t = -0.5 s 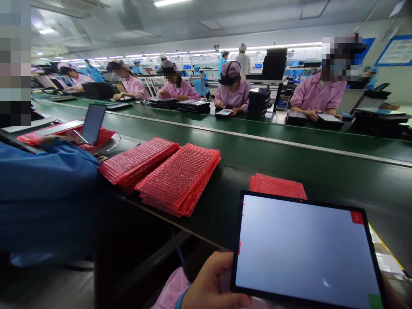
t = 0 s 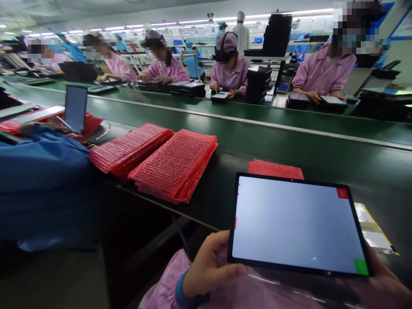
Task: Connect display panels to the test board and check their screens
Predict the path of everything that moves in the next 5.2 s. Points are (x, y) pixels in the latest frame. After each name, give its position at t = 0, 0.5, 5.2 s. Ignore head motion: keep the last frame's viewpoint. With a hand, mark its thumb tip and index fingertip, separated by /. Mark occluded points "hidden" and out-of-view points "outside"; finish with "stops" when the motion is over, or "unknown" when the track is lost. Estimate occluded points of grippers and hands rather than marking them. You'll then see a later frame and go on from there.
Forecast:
tablet display panel: (296, 225) (288, 219) (269, 218)
left hand: (249, 273)/(250, 247) (241, 252)/(241, 232) (234, 211)/(232, 202)

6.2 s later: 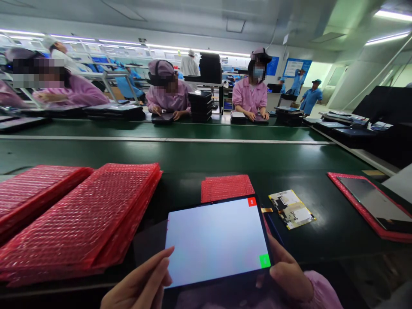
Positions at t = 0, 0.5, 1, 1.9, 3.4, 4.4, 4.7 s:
tablet display panel: (218, 243) (217, 244) (218, 244) (226, 227) (251, 210) (239, 218) (239, 218)
orange flex cable: (267, 209) (267, 209) (267, 209) (267, 209) (267, 209) (234, 203) (232, 200)
blue pen-shaped tool: (274, 230) (274, 230) (274, 230) (274, 230) (274, 230) (274, 230) (268, 217)
right hand: (271, 279)/(259, 232) (271, 280)/(258, 233) (271, 280)/(259, 232) (244, 245)/(226, 241) (274, 236)/(266, 223) (240, 260)/(237, 246) (268, 219)/(269, 217)

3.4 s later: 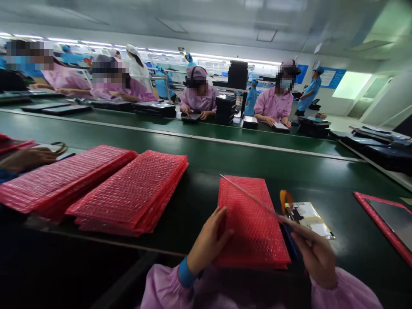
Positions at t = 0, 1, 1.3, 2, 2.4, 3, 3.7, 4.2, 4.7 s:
tablet display panel: (267, 210) (254, 217) stops
red bubble wrap sleeve: (132, 187) (132, 187) (132, 187) (132, 187) (132, 187) (132, 187) (132, 187) (132, 187) (172, 183)
orange flex cable: (285, 199) (258, 197) (256, 195) (252, 193) (252, 194) (255, 195) hidden hidden hidden
blue pen-shaped tool: (290, 243) (290, 243) (283, 222) (273, 230) (274, 235) (308, 238) hidden hidden hidden
left hand: (229, 226)/(228, 210) (254, 217)/(247, 213) (253, 218)/(253, 203) (239, 196)/(242, 187) (240, 196)/(243, 189) (241, 197)/(243, 189) (213, 198)/(214, 188) (110, 175)/(104, 176) (143, 155)/(141, 154)
right hand: (289, 240)/(282, 225) (250, 256)/(249, 242) (282, 224)/(283, 222) (261, 217)/(261, 228) (254, 222)/(261, 238) (297, 226)/(289, 222) unknown

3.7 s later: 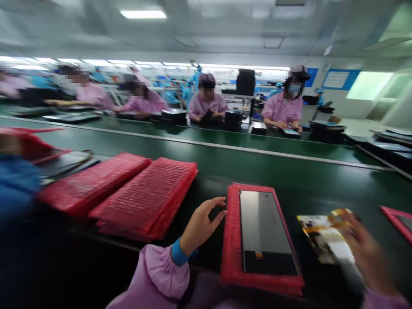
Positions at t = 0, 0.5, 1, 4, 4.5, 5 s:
tablet display panel: hidden hidden (186, 194) hidden (273, 226) (260, 225)
red bubble wrap sleeve: (149, 193) (149, 193) (182, 193) (228, 214) (245, 239) (262, 230)
left hand: (222, 209)/(223, 197) (126, 183)/(121, 184) (156, 166)/(154, 164) (216, 198)/(216, 196) (243, 234)/(241, 223) (243, 236)/(236, 219)

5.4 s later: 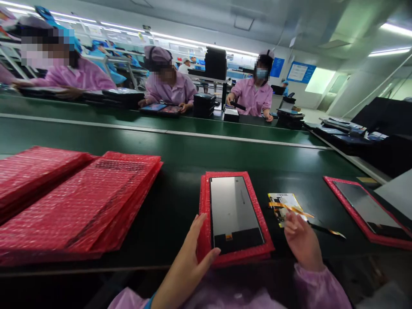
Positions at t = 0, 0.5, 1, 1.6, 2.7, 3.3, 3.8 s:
orange flex cable: (295, 209) (243, 227) (234, 217) (252, 203) (237, 207) (240, 210) (240, 211)
left hand: (215, 246)/(204, 215) (207, 224)/(218, 223) (234, 235)/(228, 243) (233, 245)/(232, 228) (227, 257)/(231, 251) (226, 256)/(231, 250) (227, 256)/(235, 239)
right hand: (298, 215)/(290, 213) (240, 241)/(229, 232) (236, 245)/(238, 239) (238, 225)/(238, 224) (229, 233)/(227, 232) (229, 235)/(226, 234) (230, 231)/(227, 234)

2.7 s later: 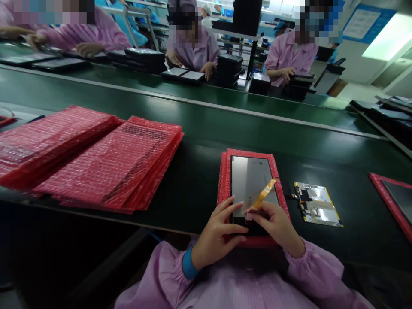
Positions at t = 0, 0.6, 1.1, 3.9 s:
tablet display panel: (253, 191) (253, 191) (253, 191) (237, 209)
left hand: (244, 237)/(249, 233) (243, 236)/(249, 232) (243, 235)/(254, 222) (222, 243)/(228, 247)
right hand: (248, 215)/(246, 214) (248, 217)/(244, 215) (250, 214)/(246, 216) (315, 194)/(305, 185)

